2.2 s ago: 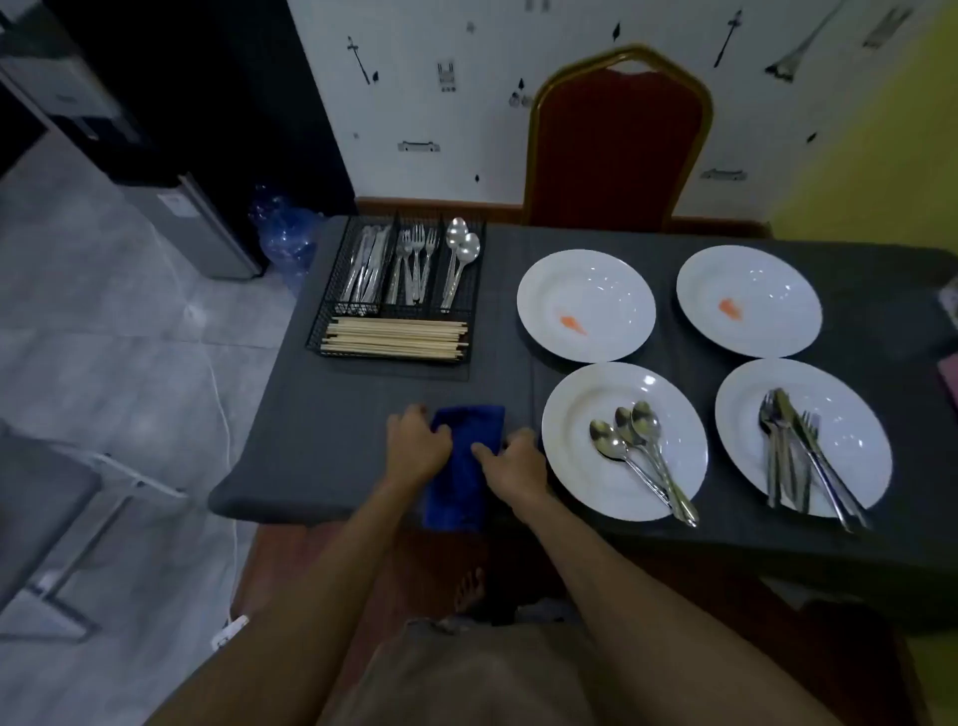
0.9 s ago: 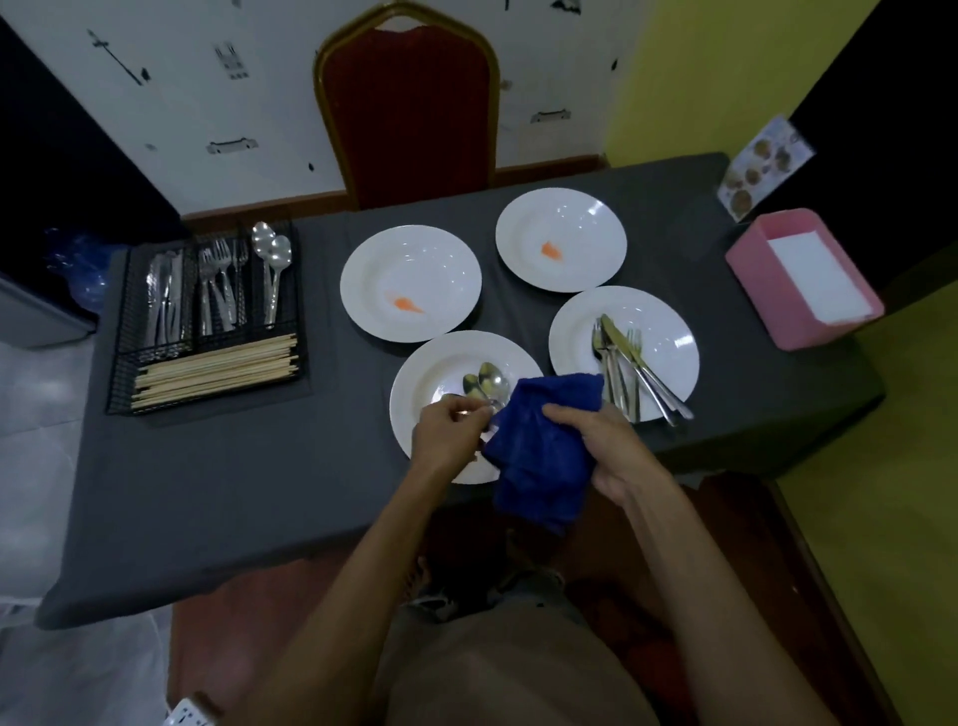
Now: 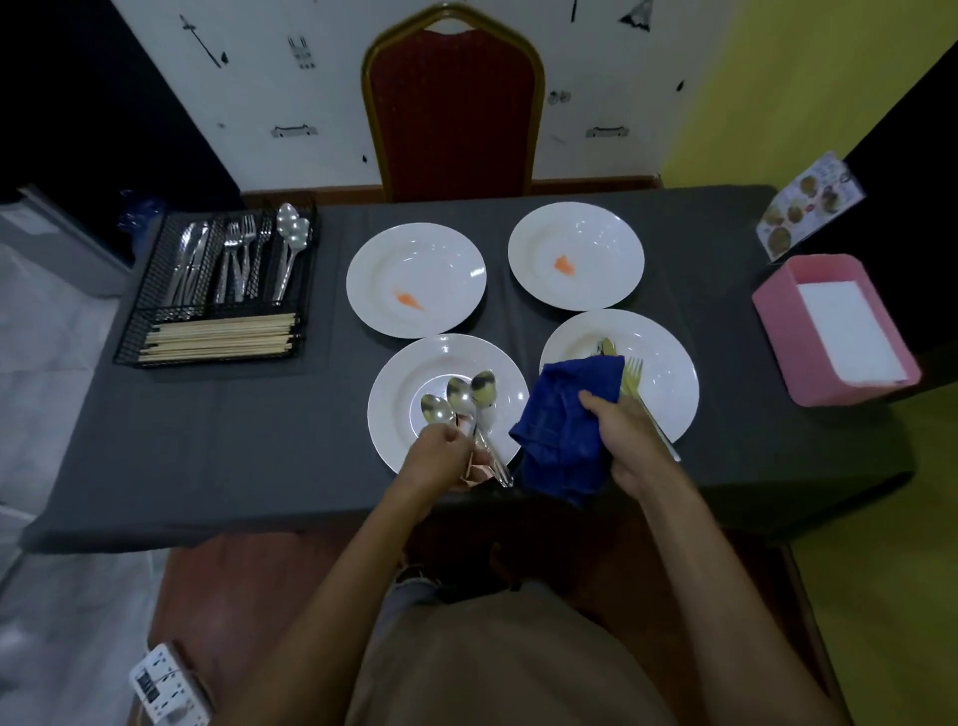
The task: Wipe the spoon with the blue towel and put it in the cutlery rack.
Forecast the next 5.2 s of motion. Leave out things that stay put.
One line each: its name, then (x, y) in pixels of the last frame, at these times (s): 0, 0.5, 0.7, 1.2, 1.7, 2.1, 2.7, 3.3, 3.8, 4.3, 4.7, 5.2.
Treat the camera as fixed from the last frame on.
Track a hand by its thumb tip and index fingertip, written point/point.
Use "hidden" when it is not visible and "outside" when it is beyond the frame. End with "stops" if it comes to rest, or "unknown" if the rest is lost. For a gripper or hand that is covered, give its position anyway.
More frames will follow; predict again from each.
blue towel: (566, 427) (511, 370) (518, 374) (502, 354) (368, 341) (292, 358) (281, 316) (328, 337) (434, 364) (529, 423) (541, 426) (511, 430)
metal spoon: (472, 427) (509, 416) (502, 411) (416, 365) (381, 373) (252, 318) (219, 258) (263, 237) (261, 237) hidden hidden hidden
metal spoon: hidden hidden hidden hidden hidden hidden hidden hidden hidden (462, 440) (461, 440) (427, 419)
left hand: (469, 439)/(473, 455) (505, 421)/(518, 443) (495, 416)/(501, 437) (402, 366)/(398, 391) (295, 311)/(312, 320) (239, 287)/(239, 304) (266, 294)/(275, 303) (293, 253)/(279, 267) (394, 374)/(400, 378) (470, 440)/(458, 462) (468, 450)/(461, 465) (428, 433)/(435, 443)
right hand: (580, 390)/(574, 386) (518, 360)/(501, 355) (512, 363)/(510, 349) (478, 346)/(476, 343) (355, 318)/(351, 328) (275, 333)/(272, 336) (267, 291)/(264, 287) (326, 310)/(323, 316) (425, 331)/(423, 341) (513, 390)/(513, 408) (522, 396)/(521, 407) (510, 382)/(505, 415)

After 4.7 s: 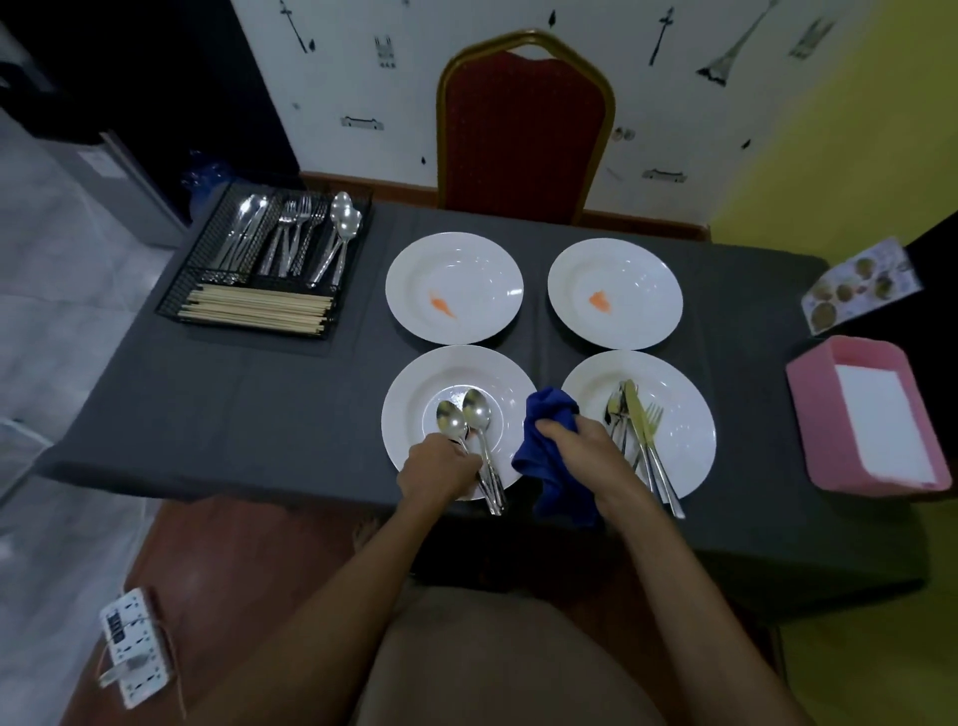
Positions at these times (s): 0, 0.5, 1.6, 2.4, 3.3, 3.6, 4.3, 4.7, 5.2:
blue towel: (552, 455) (521, 453) (468, 348) (360, 335) (358, 318) (381, 319) (492, 404) (516, 445) (467, 383)
metal spoon: (470, 452) (441, 426) (447, 359) (360, 311) (329, 231) (341, 243) hidden hidden hidden
metal spoon: hidden hidden hidden hidden hidden hidden (464, 458) (459, 458) (457, 421)
left hand: (475, 464)/(465, 477) (439, 440)/(444, 451) (432, 359)/(434, 377) (323, 271)/(329, 281) (330, 228)/(332, 240) (338, 239)/(329, 243) (463, 441)/(437, 455) (464, 478)/(445, 485) (458, 419)/(458, 429)
right hand: (539, 421)/(536, 433) (529, 406)/(518, 437) (468, 325)/(469, 324) (348, 308)/(346, 314) (353, 290)/(348, 296) (378, 287)/(372, 295) (494, 358)/(482, 372) (520, 396)/(506, 410) (469, 374)/(463, 375)

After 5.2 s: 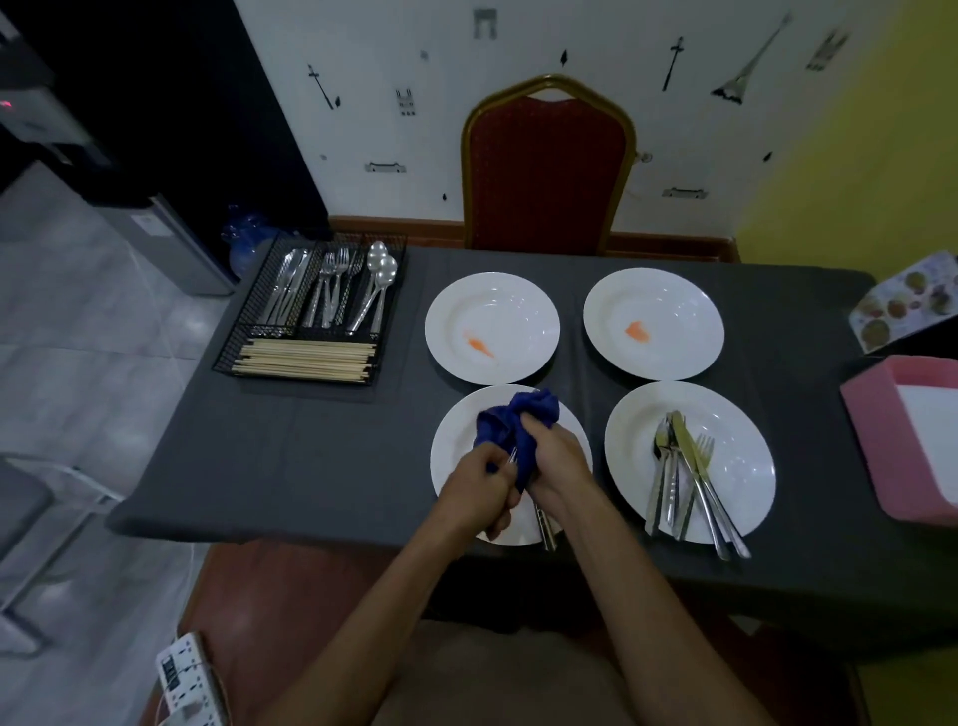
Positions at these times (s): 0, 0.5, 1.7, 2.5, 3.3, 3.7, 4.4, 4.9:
blue towel: (515, 427) (552, 487) (449, 401) (410, 380) (457, 389) (555, 453) (595, 484) (584, 491)
metal spoon: (509, 467) (487, 450) (460, 412) (350, 301) hidden hidden hidden hidden
left hand: (510, 466)/(512, 476) (481, 448)/(483, 446) (417, 349)/(423, 351) (359, 302)/(358, 313) (412, 334)/(418, 335) (532, 473)/(507, 490) (526, 515)/(519, 527) (516, 515)/(514, 525)
right hand: (516, 418)/(510, 419) (530, 482)/(521, 471) (437, 369)/(427, 361) (403, 348)/(397, 350) (453, 359)/(450, 354) (551, 420)/(548, 421) (597, 441)/(587, 452) (586, 449)/(575, 459)

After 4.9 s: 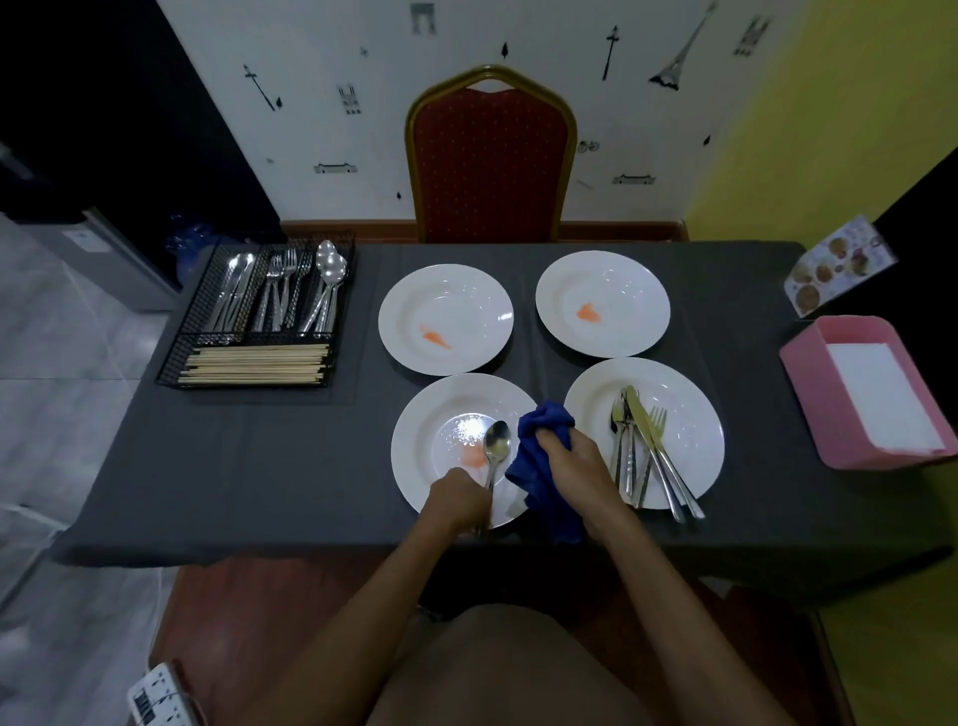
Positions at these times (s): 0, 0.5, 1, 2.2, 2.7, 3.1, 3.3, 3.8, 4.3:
blue towel: (542, 469) (552, 466) (540, 456) (444, 359) (375, 384) (345, 375) (335, 353) (355, 377) (430, 372)
metal spoon: (489, 473) (483, 470) (485, 450) (443, 359) (381, 373) (324, 341) (306, 307) (324, 283) hidden
left hand: (479, 500)/(478, 509) (485, 488)/(467, 477) (488, 455)/(491, 459) (432, 403)/(434, 414) (334, 315)/(334, 339) (283, 293)/(288, 316) (313, 306)/(319, 320) (324, 284)/(314, 298) (371, 357)/(379, 366)
right hand: (541, 427)/(531, 439) (550, 420)/(541, 429) (561, 424)/(542, 441) (447, 338)/(450, 331) (363, 349)/(354, 350) (324, 341)/(323, 345) (322, 322)/(319, 324) (352, 344)/(345, 349) (436, 330)/(428, 339)

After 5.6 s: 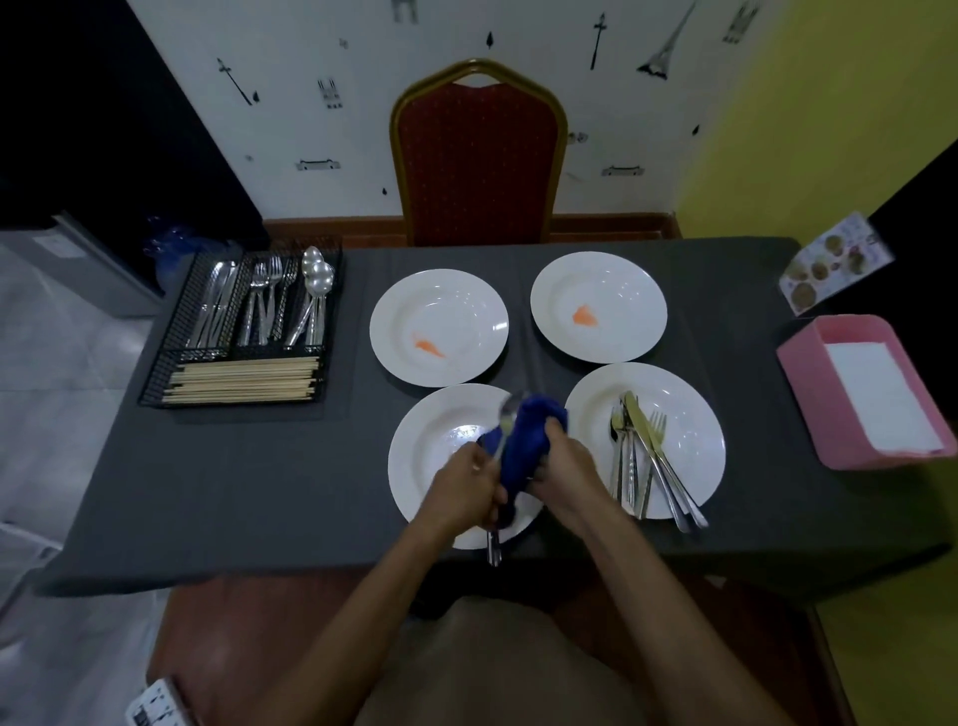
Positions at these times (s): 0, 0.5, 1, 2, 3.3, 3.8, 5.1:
blue towel: (524, 445) (505, 450) (456, 375) (329, 392) (443, 432) (541, 482) (467, 319)
metal spoon: (497, 452) (445, 432) (437, 398) (309, 361) hidden hidden hidden
metal spoon: (494, 524) (494, 524) (494, 524) (494, 524) (494, 524) (485, 488) (406, 331)
left hand: (492, 464)/(493, 472) (427, 427)/(422, 428) (426, 403)/(419, 420) (268, 327)/(272, 344) (400, 458)/(397, 476) (488, 495)/(477, 501) (388, 333)/(378, 361)
right hand: (542, 424)/(526, 436) (489, 450)/(492, 441) (459, 364)/(461, 360) (313, 364)/(310, 360) (441, 398)/(437, 411) (551, 432)/(536, 459) (455, 300)/(457, 308)

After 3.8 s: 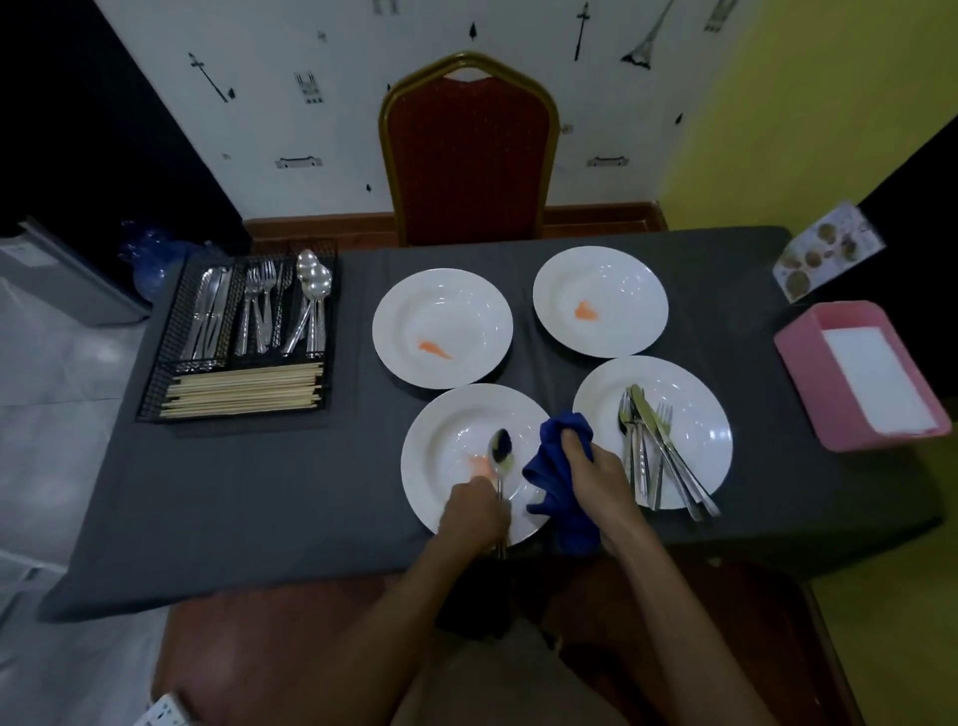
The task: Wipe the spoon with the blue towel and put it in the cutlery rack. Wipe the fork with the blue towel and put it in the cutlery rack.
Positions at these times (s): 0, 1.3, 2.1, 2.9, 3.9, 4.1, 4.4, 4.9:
blue towel: (560, 481) (485, 323) (406, 393) (342, 382) (456, 426) (500, 451) (544, 474) (655, 508)
metal spoon: (500, 488) (425, 338) (409, 390) (317, 330) hidden hidden hidden hidden
left hand: (504, 495)/(492, 502) (406, 340)/(397, 370) (364, 333)/(368, 351) (321, 329)/(322, 333) (408, 380)/(418, 377) (455, 413)/(468, 411) (494, 444)/(510, 441) (613, 445)/(609, 461)
right hand: (567, 430)/(553, 458) (472, 304)/(475, 312) (387, 363)/(381, 368) (334, 353)/(326, 351) (467, 374)/(453, 395) (514, 390)/(491, 419) (555, 419)/(534, 442) (656, 460)/(643, 466)

